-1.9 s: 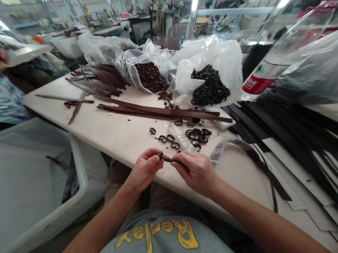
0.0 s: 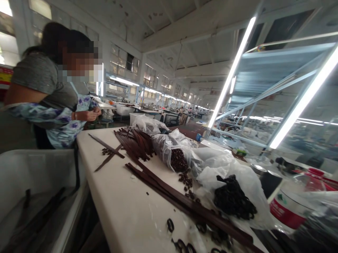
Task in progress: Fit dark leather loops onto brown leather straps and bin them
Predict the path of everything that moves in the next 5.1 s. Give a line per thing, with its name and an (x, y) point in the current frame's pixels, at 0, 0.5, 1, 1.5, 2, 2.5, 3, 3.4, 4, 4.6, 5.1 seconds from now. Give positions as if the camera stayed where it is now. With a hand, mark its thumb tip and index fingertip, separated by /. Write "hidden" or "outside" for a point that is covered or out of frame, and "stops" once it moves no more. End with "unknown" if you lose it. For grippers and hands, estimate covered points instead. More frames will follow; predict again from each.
brown leather strap: (185, 200) (185, 200) (185, 200) (185, 200) (185, 200) (185, 200) (188, 204) (187, 213) outside outside outside
clear plastic sleeve: (187, 228) (187, 228) (187, 228) (187, 228) (187, 228) (187, 228) (187, 228) (187, 228) (187, 228) (191, 247) outside
small dark leather loop: hidden outside outside (124, 242) hidden hidden hidden hidden hidden hidden hidden

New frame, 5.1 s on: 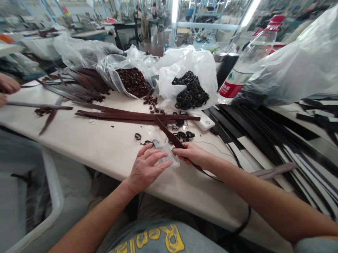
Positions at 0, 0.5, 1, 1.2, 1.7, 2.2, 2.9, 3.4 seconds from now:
brown leather strap: (214, 174) (217, 167) (196, 166) (191, 163) (173, 142) (170, 135) (174, 148) (170, 166)
clear plastic sleeve: (163, 146) (160, 145) (157, 145) (153, 144) (153, 148) (155, 150) (137, 141) (131, 139)
left hand: (164, 164)/(173, 165) (150, 144)/(156, 142) (160, 153)/(159, 149) (156, 147)/(157, 142) (153, 144)/(152, 138) (162, 157)/(162, 154) (124, 142)/(128, 150) (120, 136)/(124, 137)
right hand: (170, 149)/(178, 155) (167, 156)/(172, 157) (151, 138)/(154, 141) (147, 138)/(150, 141) (146, 137)/(150, 141) (152, 135)/(155, 139) (160, 136)/(165, 144) (168, 157)/(170, 160)

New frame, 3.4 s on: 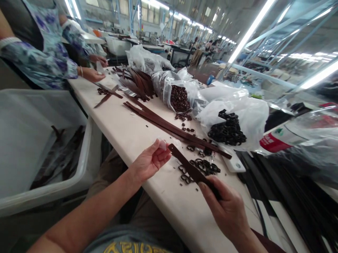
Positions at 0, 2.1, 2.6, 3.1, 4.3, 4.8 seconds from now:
brown leather strap: (219, 197) hidden hidden (181, 174) (185, 195) (207, 191)
clear plastic sleeve: (164, 146) hidden hidden (158, 151) (165, 171) (180, 171)

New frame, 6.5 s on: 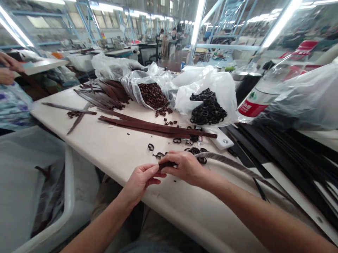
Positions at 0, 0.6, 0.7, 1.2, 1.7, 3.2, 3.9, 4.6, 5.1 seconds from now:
brown leather strap: (235, 164) (229, 157) (231, 156) (246, 150) (252, 146) (216, 164) (209, 167) (200, 176) (190, 178)
clear plastic sleeve: (232, 163) (224, 155) (226, 154) (246, 150) (252, 146) (216, 164) (209, 167) (208, 177) (174, 160)
small dark leather loop: hidden hidden hidden hidden (169, 120) (139, 164) (142, 167) (140, 169) (142, 173)
left hand: (161, 164)/(164, 167) (152, 154)/(156, 158) (153, 154)/(156, 157) (168, 124)/(169, 124) (170, 121)/(171, 121) (138, 167)/(138, 159) (139, 169)/(139, 163) (137, 172)/(137, 165) (140, 176)/(141, 169)
right hand: (162, 168)/(160, 163) (152, 158)/(156, 158) (153, 156)/(158, 157) (178, 127)/(181, 130) (189, 118)/(191, 121) (145, 166)/(146, 166) (144, 171)/(146, 167) (145, 176)/(151, 172) (144, 181)/(151, 176)

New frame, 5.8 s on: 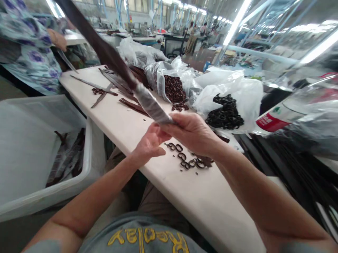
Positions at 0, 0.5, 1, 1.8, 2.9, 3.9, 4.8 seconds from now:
brown leather strap: (156, 111) (270, 96) (292, 173) (261, 175) (273, 174) (229, 179) (289, 199)
clear plastic sleeve: (154, 109) (270, 96) (289, 173) (262, 176) (275, 174) hidden (289, 199)
small dark leather loop: (98, 44) (253, 111) outside (321, 181) hidden hidden outside
small dark leather loop: hidden hidden hidden hidden (192, 127) (199, 154) (201, 163)
left hand: (169, 151)/(170, 123) (204, 153)/(202, 155) (196, 176)/(192, 178) (189, 161)/(184, 164) (189, 129)/(191, 129) (201, 151)/(193, 154) (203, 168)/(200, 159)
right hand: (161, 128)/(160, 135) (250, 97)/(243, 97) unknown

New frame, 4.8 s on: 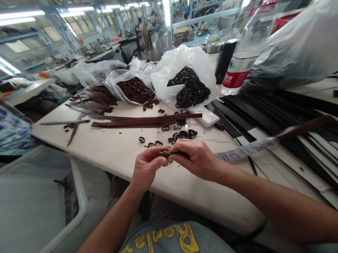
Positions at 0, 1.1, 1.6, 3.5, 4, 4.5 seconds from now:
brown leather strap: (246, 150) (243, 162) (231, 160) (93, 189) hidden hidden
clear plastic sleeve: (246, 150) (247, 162) (235, 160) (91, 188) hidden hidden
small dark leather loop: (165, 153) (160, 156) (157, 154) hidden hidden hidden
left hand: (167, 158)/(166, 149) (157, 158)/(157, 152) (157, 158)/(157, 151) (80, 204)/(104, 172) unknown
right hand: (169, 155)/(171, 158) (168, 162)/(172, 161) (167, 162)/(172, 159) unknown

